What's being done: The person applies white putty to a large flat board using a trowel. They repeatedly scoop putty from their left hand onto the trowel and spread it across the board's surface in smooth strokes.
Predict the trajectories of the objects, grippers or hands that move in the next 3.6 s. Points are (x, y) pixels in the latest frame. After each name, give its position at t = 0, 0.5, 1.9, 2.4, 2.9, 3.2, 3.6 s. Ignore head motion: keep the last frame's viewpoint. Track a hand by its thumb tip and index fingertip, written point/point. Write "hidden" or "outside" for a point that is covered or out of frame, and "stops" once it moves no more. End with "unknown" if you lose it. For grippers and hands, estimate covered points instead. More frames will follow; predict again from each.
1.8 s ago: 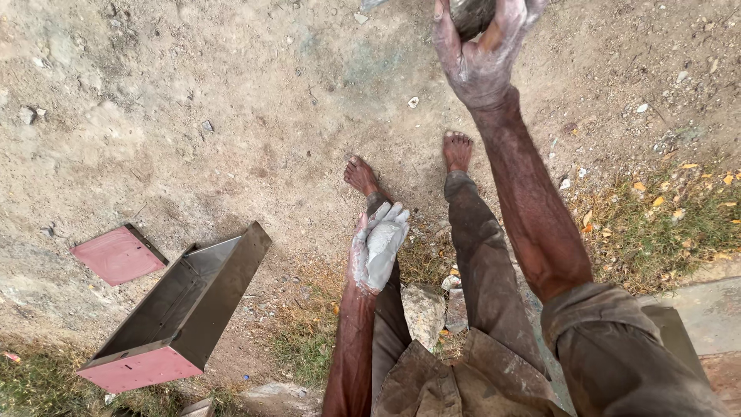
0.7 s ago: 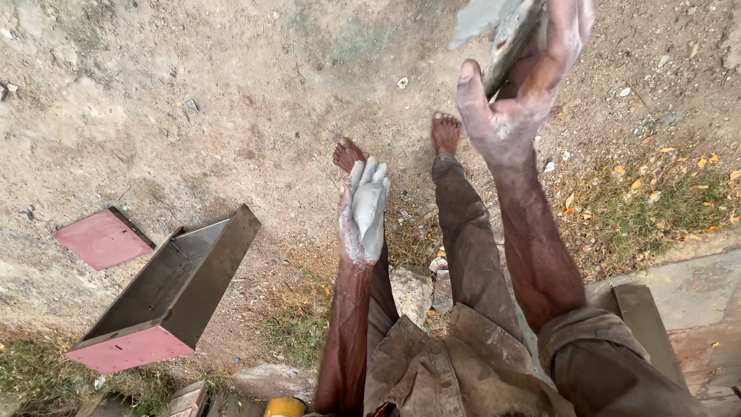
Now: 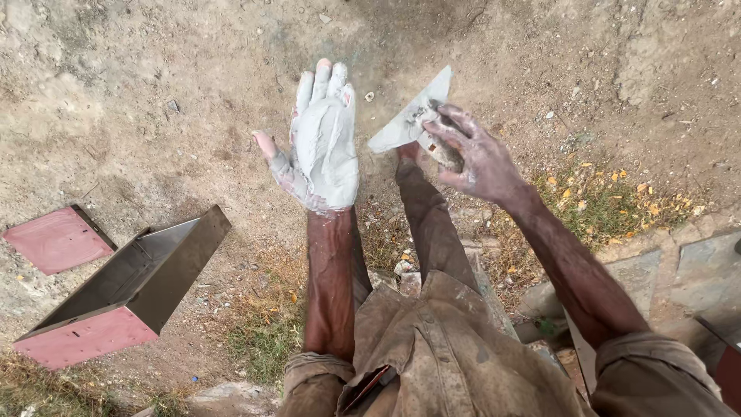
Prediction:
wide putty trowel: (421, 122) (585, 18) hidden (321, 192) (147, 117) (26, 32) outside
lump of white putty: (325, 141) (343, 226) (281, 255) (218, 221) outside outside hidden
left hand: (261, 135)/(311, 78) (305, 207)/(334, 182) (223, 240)/(272, 200) (129, 200)/(207, 148) outside unknown
right hand: (442, 172)/(431, 120) (565, 10)/(588, 3) unknown

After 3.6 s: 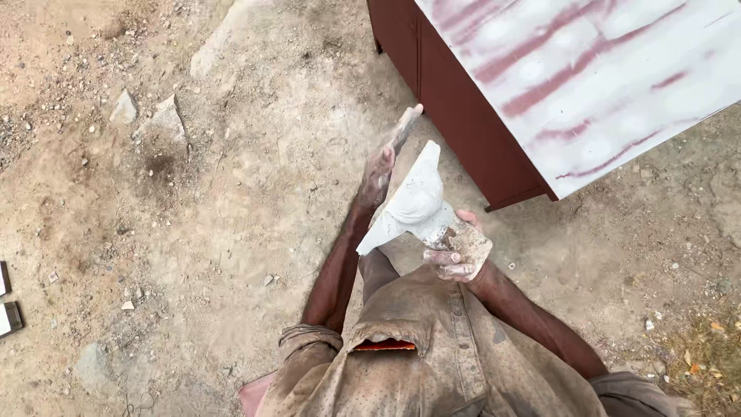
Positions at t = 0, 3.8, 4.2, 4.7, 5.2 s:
wide putty trowel: (426, 218) hidden hidden (467, 227) (468, 217)
lump of white putty: (415, 197) (340, 189) (342, 190) (343, 191) (354, 186)
left hand: (344, 132)/(399, 111) (356, 174)/(359, 191) (357, 175)/(361, 191) (360, 177)/(363, 192) (373, 171)/(376, 187)

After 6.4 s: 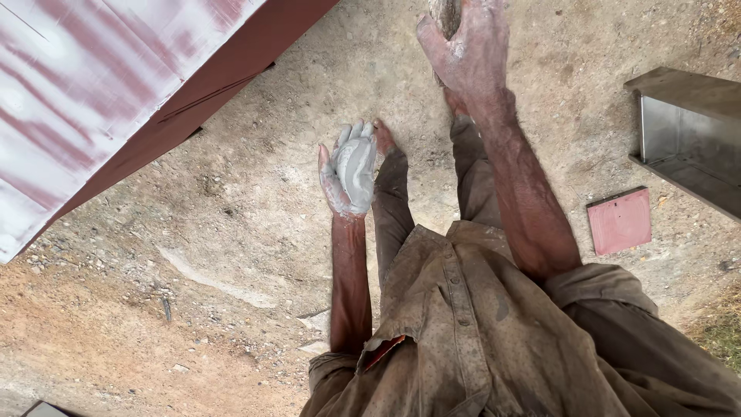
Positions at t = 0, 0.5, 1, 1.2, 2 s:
wide putty trowel: (446, 16) outside (511, 148) (542, 109) (381, 317)
lump of white putty: (355, 169) (355, 188) (456, 174) (441, 173) (345, 319)
left hand: (317, 147)/(347, 123) (324, 166)/(349, 145) (388, 134)/(484, 87) (352, 164)/(441, 78) (289, 383)/(251, 294)
right hand: (430, 23)/outside outside (591, 127)/(521, 136) (601, 108)/(535, 99) (423, 315)/(400, 333)

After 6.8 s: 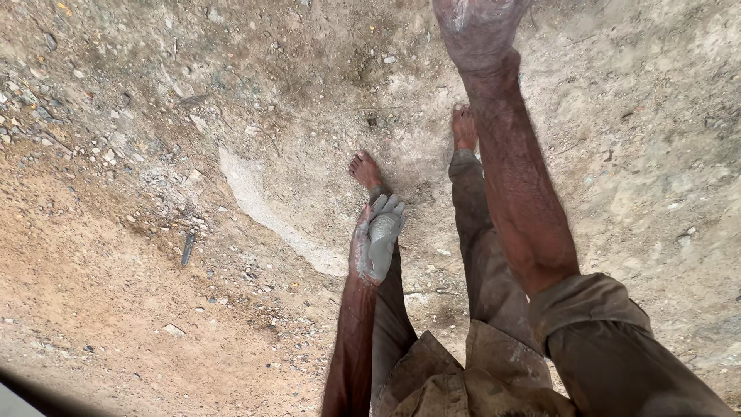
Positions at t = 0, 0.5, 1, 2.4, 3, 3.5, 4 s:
wide putty trowel: hidden hidden outside (435, 187) (368, 197) (267, 212) (435, 238)
lump of white putty: (383, 237) (379, 235) (378, 234) (411, 138) (375, 238) (293, 285) (95, 368)
left hand: (364, 209)/(383, 197) (359, 206)/(381, 192) (358, 207)/(380, 193) (343, 132)/(404, 72) (330, 224)/(360, 186) (224, 291)/(258, 226) outside/(21, 235)

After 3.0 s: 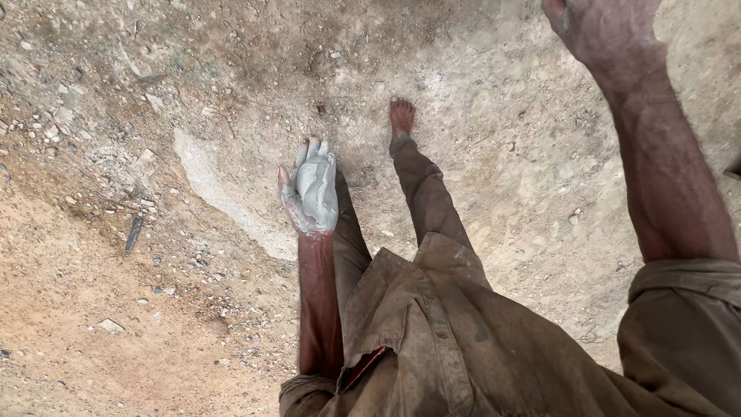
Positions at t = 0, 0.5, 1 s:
wide putty trowel: (301, 116) (231, 101) (339, 127)
lump of white putty: (316, 185) (246, 211) (107, 191)
left hand: (278, 170)/(304, 144) (186, 212)/(217, 160) outside/(74, 83)

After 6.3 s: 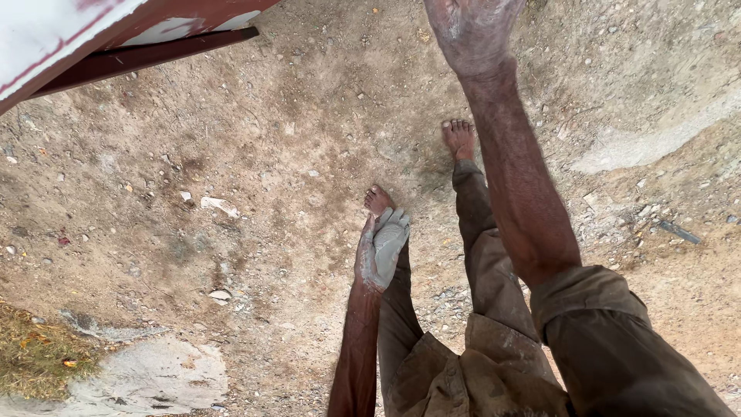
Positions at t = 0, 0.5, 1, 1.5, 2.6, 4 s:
wide putty trowel: hidden (484, 8) (502, 40) (401, 195) (644, 78) outside
lump of white putty: (390, 244) (392, 241) (382, 232) (380, 149) (355, 265) outside
left hand: (367, 216)/(391, 206) (369, 213)/(393, 202) (354, 205)/(372, 182) (318, 147)/(368, 96) (318, 242)/(347, 213) outside/(236, 302)

